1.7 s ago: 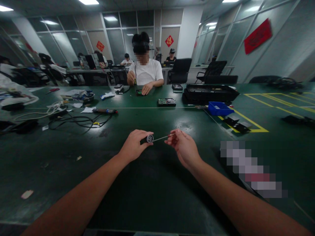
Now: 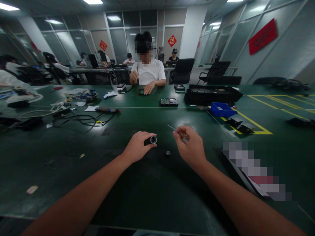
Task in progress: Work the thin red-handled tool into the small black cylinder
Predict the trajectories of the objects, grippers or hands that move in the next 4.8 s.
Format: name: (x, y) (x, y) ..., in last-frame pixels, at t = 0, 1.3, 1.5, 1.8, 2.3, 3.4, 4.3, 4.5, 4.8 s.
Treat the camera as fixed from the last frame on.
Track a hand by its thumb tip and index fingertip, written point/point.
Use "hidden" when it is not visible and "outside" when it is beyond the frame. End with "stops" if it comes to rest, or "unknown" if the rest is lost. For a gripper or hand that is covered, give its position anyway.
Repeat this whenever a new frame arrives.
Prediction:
small black cylinder with silver rim: (151, 140) (156, 146) (155, 147) (156, 146) (152, 140) stops
thin red-handled screwdriver: (178, 131) (175, 132) (176, 129) (176, 134) (171, 138) (167, 142) (169, 141) (168, 140) (169, 138)
small round dark insert: (168, 153) hidden hidden (159, 146) (154, 140) stops
left hand: (155, 144)/(157, 135) (162, 151)/(163, 142) (161, 151)/(163, 142) (161, 152)/(163, 143) (156, 145)/(158, 136) stops
right hand: (175, 132)/(175, 133) (161, 145)/(160, 140) (162, 145)/(164, 138) (166, 140)/(166, 129) (173, 138)/(171, 134) (166, 145)/(163, 143) (171, 139)/(168, 137) (170, 139)/(167, 137) (173, 136)/(170, 132)

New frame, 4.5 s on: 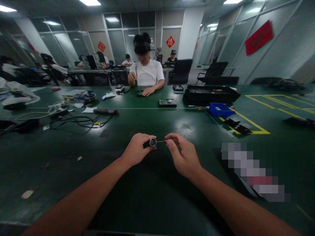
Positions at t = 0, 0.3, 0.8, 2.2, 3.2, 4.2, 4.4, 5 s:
thin red-handled screwdriver: (166, 141) (168, 139) (171, 136) (166, 141) (167, 140) (165, 143) (167, 140) (169, 138)
right hand: (168, 140)/(166, 138) (171, 138)/(168, 134) (181, 129)/(176, 131) (170, 139)/(167, 135) (168, 138)/(169, 140) (168, 142)/(162, 141) (170, 138)/(167, 136) (175, 134)/(171, 134)

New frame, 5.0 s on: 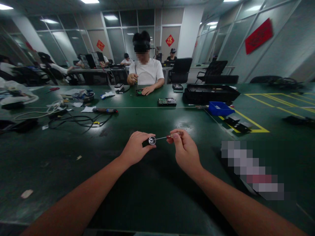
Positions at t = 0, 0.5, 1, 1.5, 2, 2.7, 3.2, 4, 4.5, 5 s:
thin red-handled screwdriver: (168, 136) (166, 142) (166, 139) (168, 136) (169, 137) (165, 143) (164, 141) (170, 135) (169, 136) (166, 141)
right hand: (174, 133)/(171, 133) (167, 138)/(174, 147) (167, 141)/(165, 137) (176, 130)/(171, 133) (175, 132)/(171, 133) (164, 140)/(174, 150) (167, 141)/(163, 141) (177, 129)/(173, 131) (174, 133)/(171, 133) (165, 139)/(171, 144)

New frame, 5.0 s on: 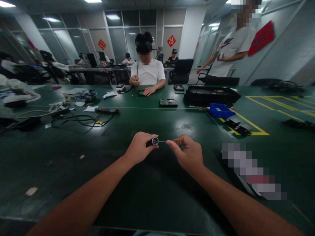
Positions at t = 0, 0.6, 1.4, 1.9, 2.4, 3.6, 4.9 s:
right hand: (168, 141)/(174, 146) (176, 133)/(173, 134) (170, 138)/(171, 142) (167, 140)/(177, 151) (172, 140)/(167, 140) (169, 139)/(174, 146) (176, 134)/(173, 134)

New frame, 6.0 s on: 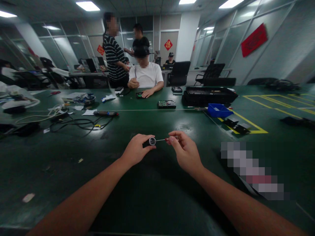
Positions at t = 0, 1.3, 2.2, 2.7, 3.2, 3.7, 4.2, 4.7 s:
thin red-handled screwdriver: (167, 139) (166, 144) (168, 141) (171, 137) (171, 138) (173, 139) (171, 137) (172, 145)
small round dark insert: (152, 141) (153, 142) (153, 142) (153, 141) (154, 143) (162, 154) (162, 154) hidden
right hand: (170, 136)/(168, 135) (164, 142)/(173, 149) (170, 139)/(167, 136) (178, 130)/(174, 133) (175, 134)/(172, 136) (174, 135)/(172, 136) (170, 137)/(170, 135) (169, 158)/(167, 150)

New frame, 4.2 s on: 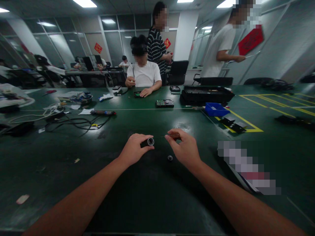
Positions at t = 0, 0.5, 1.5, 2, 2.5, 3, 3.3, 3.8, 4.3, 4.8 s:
small black cylinder with silver rim: (148, 142) (148, 143) (151, 147) (153, 149) (147, 142) stops
thin red-handled screwdriver: (168, 136) (169, 144) (166, 137) (168, 135) (167, 139) (165, 139) (166, 138) (164, 144) (163, 139) (167, 136)
small round dark insert: (170, 158) hidden hidden hidden (150, 141) stops
left hand: (153, 147)/(153, 137) (153, 148)/(154, 138) (158, 153)/(160, 144) (159, 156)/(160, 145) (153, 146)/(153, 136) stops
right hand: (167, 136)/(167, 134) (166, 157)/(164, 149) (159, 147)/(158, 140) (159, 147)/(159, 136) (168, 139)/(166, 134) (167, 139)/(166, 136) (168, 137)/(166, 135) (161, 141)/(170, 149) (166, 139)/(164, 135) (174, 132)/(171, 132)

